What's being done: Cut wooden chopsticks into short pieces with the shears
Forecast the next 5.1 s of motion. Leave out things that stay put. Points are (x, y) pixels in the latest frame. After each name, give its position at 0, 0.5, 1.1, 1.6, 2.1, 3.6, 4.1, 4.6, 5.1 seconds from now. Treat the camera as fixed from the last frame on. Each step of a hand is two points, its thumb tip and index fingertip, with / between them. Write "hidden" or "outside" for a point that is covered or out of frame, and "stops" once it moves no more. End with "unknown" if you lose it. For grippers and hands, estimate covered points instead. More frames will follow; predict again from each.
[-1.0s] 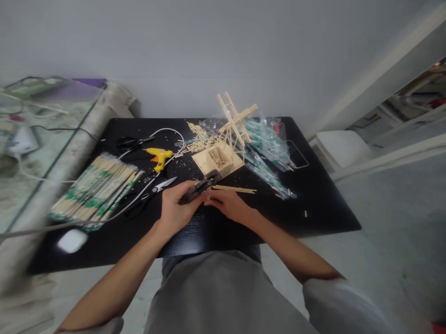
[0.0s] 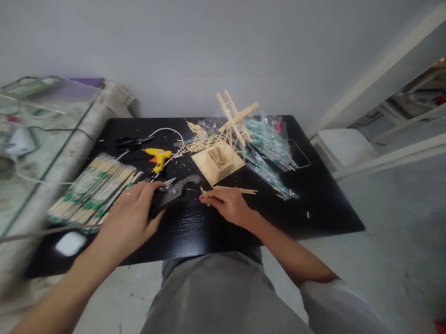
black cutting shears: (171, 193) (184, 198) (186, 200) (186, 201) (176, 194) (204, 208) (203, 208) (198, 212) (192, 185)
wooden chopstick: (204, 194) (204, 193) (204, 193) (205, 194) (202, 198) (227, 220) (226, 227) (231, 235) (230, 239)
wooden chopstick: (207, 199) (208, 200) (209, 200) (209, 199) (228, 200) stops
left hand: (162, 204)/(162, 187) (168, 207)/(173, 188) (164, 211)/(172, 201) (160, 209)/(170, 198) (174, 204)/(169, 198) (202, 212)/(193, 220) (202, 210)/(191, 226) (196, 214)/(185, 230) (206, 201)/(206, 200)
right hand: (202, 201)/(199, 202) (206, 198)/(202, 202) (207, 199)/(208, 205) (206, 199)/(205, 203) (235, 184)/(234, 183) (216, 206)/(217, 214) (215, 216)/(213, 197) (217, 217)/(213, 193) (214, 221)/(205, 198)

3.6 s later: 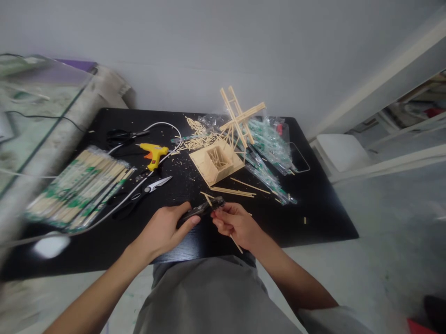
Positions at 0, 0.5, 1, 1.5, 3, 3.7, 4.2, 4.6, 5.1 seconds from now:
black cutting shears: (200, 211) (199, 211) (193, 214) (189, 186) (183, 116) (201, 140) (202, 140) (202, 142) (197, 135)
wooden chopstick: (224, 225) (223, 233) (228, 242) (227, 246) (222, 148) (226, 135) (227, 139) stops
left hand: (198, 215)/(188, 222) (198, 213)/(185, 228) (192, 217)/(179, 233) (203, 204)/(203, 202) (184, 131)/(182, 136) (183, 153)/(181, 145) (183, 156)/(181, 151) (184, 156)/(181, 152) (197, 148)/(186, 161)
right hand: (214, 211)/(214, 218) (212, 221)/(211, 200) (215, 222)/(211, 196) (211, 226)/(202, 201) (216, 140)/(207, 137) (221, 132)/(217, 143) (221, 132)/(218, 148) (222, 134)/(221, 147) (221, 134)/(217, 136)

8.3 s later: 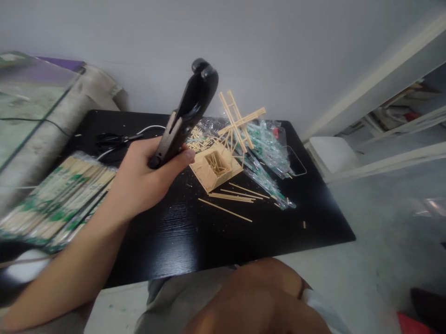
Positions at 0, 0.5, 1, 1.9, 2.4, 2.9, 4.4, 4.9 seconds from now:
black cutting shears: (183, 114) (184, 121) (182, 115) (181, 143) (177, 194) (176, 213) (204, 218) (205, 220)
wooden chopstick: (225, 210) (225, 210) (225, 210) (225, 210) (221, 213) (218, 220) (226, 218) (225, 218)
left hand: (191, 154)/(184, 163) (193, 157)/(186, 166) (191, 154)/(184, 162) (191, 167)/(176, 180) (188, 204)/(183, 209) (191, 223)/(185, 231) (197, 228)/(198, 223) (198, 229)/(196, 231)

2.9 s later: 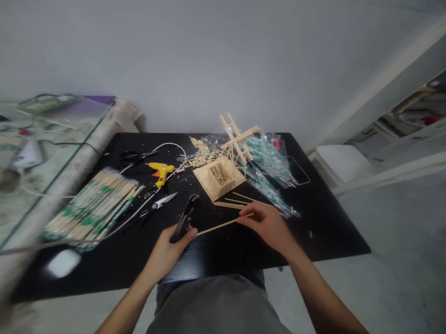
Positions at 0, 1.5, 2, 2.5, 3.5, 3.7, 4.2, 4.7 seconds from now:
black cutting shears: (184, 219) (209, 225) stops
left hand: (198, 229)/(192, 237) (203, 234)/(205, 230) (204, 235)/(203, 237) (197, 240)/(198, 240) stops
right hand: (235, 219)/(239, 217) (222, 219)/(224, 230) (222, 219)/(224, 230) (223, 219)/(227, 233) (220, 222)/(224, 222) (221, 221)/(225, 227) (221, 221)/(226, 230) (221, 223)/(226, 234)

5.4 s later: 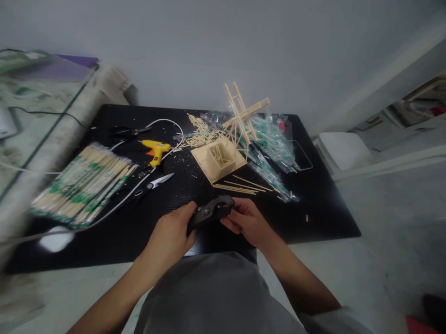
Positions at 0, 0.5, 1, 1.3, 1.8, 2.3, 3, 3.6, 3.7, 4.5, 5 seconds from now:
black cutting shears: (208, 212) (206, 207) (206, 210) (205, 210) (204, 211) (205, 210) (204, 209) (204, 210) (204, 210) (179, 193) (183, 193)
wooden chopstick: (226, 210) (223, 206) (223, 209) (222, 208) (222, 209) (222, 208) (221, 208) (221, 208) (221, 208) (223, 212) (234, 231)
left hand: (189, 227)/(193, 223) (189, 221)/(192, 219) (187, 225)/(190, 223) (187, 223)/(191, 220) (188, 225)/(193, 220) (188, 224)/(191, 221) (189, 225)/(190, 224) (188, 224)/(189, 223) (188, 225)/(189, 223) (193, 198)/(191, 209) (190, 189)/(200, 200)
right hand: (222, 208)/(224, 219) (216, 206)/(220, 214) (219, 207)/(223, 219) (218, 206)/(223, 219) (218, 207)/(222, 221) (218, 207)/(222, 220) (216, 210)/(223, 214) (216, 208)/(220, 216) (216, 208)/(220, 216) (218, 204)/(213, 208) (222, 203)/(219, 200)

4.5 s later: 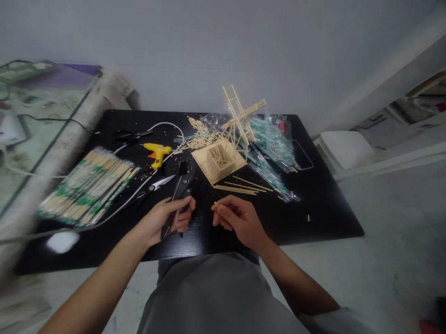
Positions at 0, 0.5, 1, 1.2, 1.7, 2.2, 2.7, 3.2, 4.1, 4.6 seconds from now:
black cutting shears: (180, 195) (183, 194) (191, 191) (190, 190) (190, 192) (186, 193) (158, 190) (139, 186) (148, 183) (201, 179)
wooden chopstick: (245, 187) (245, 187) (245, 187) (245, 187) (245, 187) (245, 187) (245, 187) (245, 187) (244, 185) (208, 204)
wooden chopstick: (222, 212) (233, 231) (219, 208) (213, 204) (220, 220) (222, 228) (206, 203) (193, 205) (191, 213) (207, 206)
left hand: (193, 199)/(192, 210) (190, 190)/(200, 201) (201, 198)/(202, 206) (199, 198)/(199, 211) (200, 198)/(199, 213) (202, 206)/(199, 214) (186, 204)/(184, 200) (172, 196)/(169, 199) (178, 194)/(173, 198) (199, 188)/(201, 178)
right hand: (217, 205)/(212, 208) (221, 204)/(218, 201) (208, 197)/(200, 181) (199, 193)/(192, 174) (199, 190)/(192, 172) (223, 191)/(223, 189) (235, 202)/(239, 206) (248, 192)/(246, 193) (249, 187)/(240, 188) (204, 206)/(203, 202)

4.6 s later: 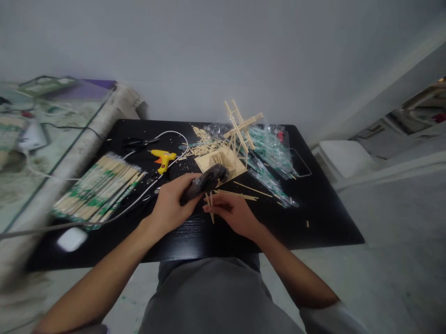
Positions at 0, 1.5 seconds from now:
left hand: (203, 191)/(204, 182) (213, 196)/(209, 195)

